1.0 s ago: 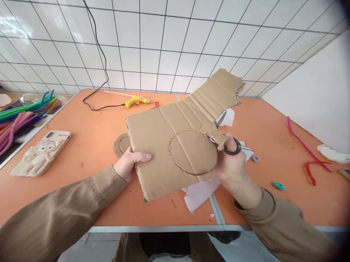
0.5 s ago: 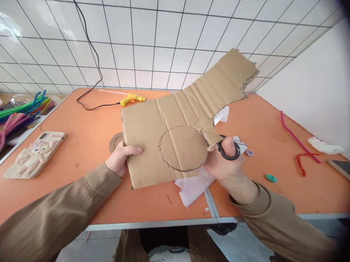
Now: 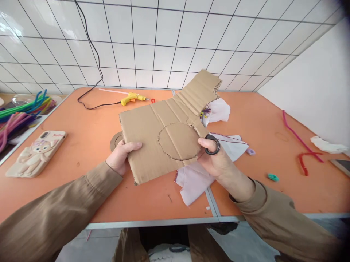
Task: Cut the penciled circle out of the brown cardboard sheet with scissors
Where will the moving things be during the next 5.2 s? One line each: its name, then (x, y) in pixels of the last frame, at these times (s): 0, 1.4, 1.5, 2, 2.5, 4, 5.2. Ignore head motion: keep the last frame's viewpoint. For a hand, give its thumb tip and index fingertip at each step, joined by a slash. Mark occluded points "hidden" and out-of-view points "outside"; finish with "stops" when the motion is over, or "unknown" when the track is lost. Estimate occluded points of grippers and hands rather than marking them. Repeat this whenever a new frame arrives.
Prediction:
brown cardboard sheet with circle outline: (170, 120) (164, 104) (163, 103) (166, 91) (167, 93) (159, 92) (158, 99)
black-handled scissors: (208, 141) (200, 140) (197, 140) (200, 140) (209, 140) (197, 168) (200, 171)
left hand: (145, 142)/(144, 135) (146, 139)/(144, 135) (147, 141)/(146, 136) (145, 140)/(145, 136) (141, 136)/(140, 129) (125, 130)/(126, 126) (126, 131)/(126, 123)
right hand: (197, 138)/(193, 132) (188, 141)/(192, 140) (187, 141)/(191, 138) (190, 143)/(194, 137) (199, 145)/(201, 130) (191, 179)/(180, 167) (200, 186)/(185, 175)

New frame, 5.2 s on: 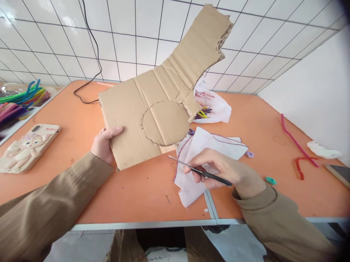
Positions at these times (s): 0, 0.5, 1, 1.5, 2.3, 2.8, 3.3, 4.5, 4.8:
brown cardboard sheet with circle outline: (160, 95) (158, 101) (160, 98) (160, 106) (163, 121) (161, 119) (165, 119) (165, 117) (162, 98)
black-handled scissors: (200, 172) (169, 181) (166, 174) (158, 179) stops
left hand: (124, 127)/(124, 119) (127, 127)/(126, 122) (128, 130)/(129, 123) (133, 131)/(134, 127) (140, 137)/(138, 133) (136, 134)/(135, 130) (139, 136)/(137, 132) (138, 134)/(136, 133) (127, 127)/(129, 122)
right hand: (200, 188)/(184, 176) (181, 180)/(171, 178) (176, 180)/(173, 177) (174, 181)/(167, 187) (161, 155)/(169, 170) (152, 157)/(160, 170) (152, 159)/(157, 170) (139, 157)/(148, 168) (170, 193)/(167, 194)

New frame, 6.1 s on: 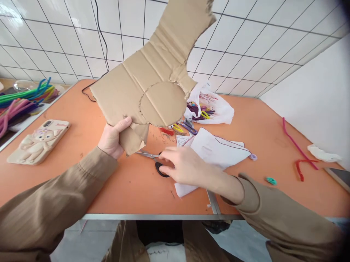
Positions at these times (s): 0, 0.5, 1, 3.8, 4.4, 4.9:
brown cardboard sheet with circle outline: (152, 75) (151, 81) (150, 84) (171, 101) (169, 101) (170, 98)
black-handled scissors: (157, 160) (156, 161) (170, 166) hidden (171, 154) (171, 153)
left hand: (134, 117)/(130, 111) (136, 119)/(131, 111) (133, 119)/(129, 115) (151, 131)/(147, 122) (151, 130)/(148, 124) (151, 133)/(149, 125)
right hand: (161, 166)/(161, 165) (168, 164)/(161, 163) (173, 174)/(165, 169) unknown

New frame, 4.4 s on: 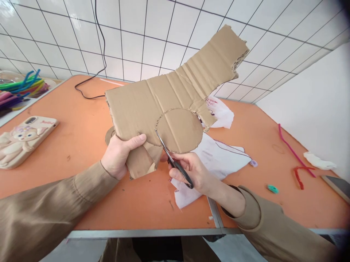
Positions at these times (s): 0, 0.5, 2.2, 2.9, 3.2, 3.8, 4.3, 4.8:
brown cardboard sheet with circle outline: (171, 100) (171, 97) (177, 103) (171, 80) (154, 65) (178, 73) (187, 86) (181, 86)
black-handled scissors: (171, 160) (171, 159) (173, 161) (169, 161) (162, 168) (167, 178) (163, 179) (159, 181)
left hand: (150, 132)/(146, 125) (149, 135)/(147, 126) (154, 141)/(148, 128) (144, 130)/(138, 116) (131, 117)/(127, 108) (145, 129)/(139, 113) (150, 137)/(146, 126) (150, 136)/(146, 126)
right hand: (165, 173)/(164, 165) (164, 173)/(165, 167) (165, 171)/(161, 171) (164, 181)/(163, 164) (168, 177)/(170, 169) (172, 185)/(174, 178) (170, 182)/(175, 182) (173, 172)/(166, 155)

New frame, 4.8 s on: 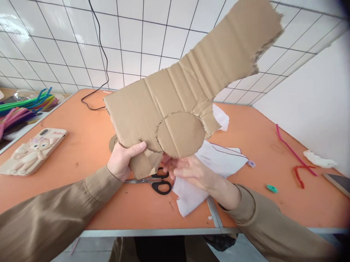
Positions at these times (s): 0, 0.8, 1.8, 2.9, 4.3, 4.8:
brown cardboard sheet with circle outline: (173, 98) (179, 110) (182, 108) (191, 115) (159, 104) (155, 96)
black-handled scissors: (152, 181) (152, 181) (152, 181) (152, 181) (167, 196) (177, 168)
left hand: (149, 142)/(146, 133) (152, 148)/(148, 138) (153, 148)/(149, 140) (149, 145)/(147, 138) (136, 135)/(133, 133) (134, 134)/(131, 131)
right hand: (171, 173)/(164, 158) (185, 146)/(173, 137) (190, 148)/(179, 134) unknown

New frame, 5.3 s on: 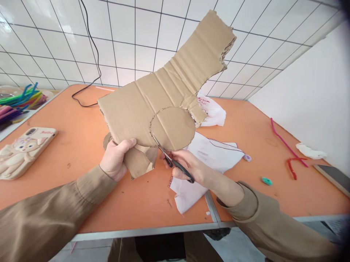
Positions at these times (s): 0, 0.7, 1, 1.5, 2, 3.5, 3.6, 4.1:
brown cardboard sheet with circle outline: (161, 100) (166, 99) (166, 94) stops
black-handled scissors: (171, 159) (169, 159) (169, 160) (171, 158) (173, 156) (179, 160) (179, 160) (182, 161)
left hand: (138, 137)/(133, 130) (140, 139)/(137, 133) (140, 139)/(137, 130) (145, 143)/(143, 134) (148, 148)/(145, 137) (132, 130)/(131, 122) (133, 130)/(130, 122) (135, 133)/(131, 123)

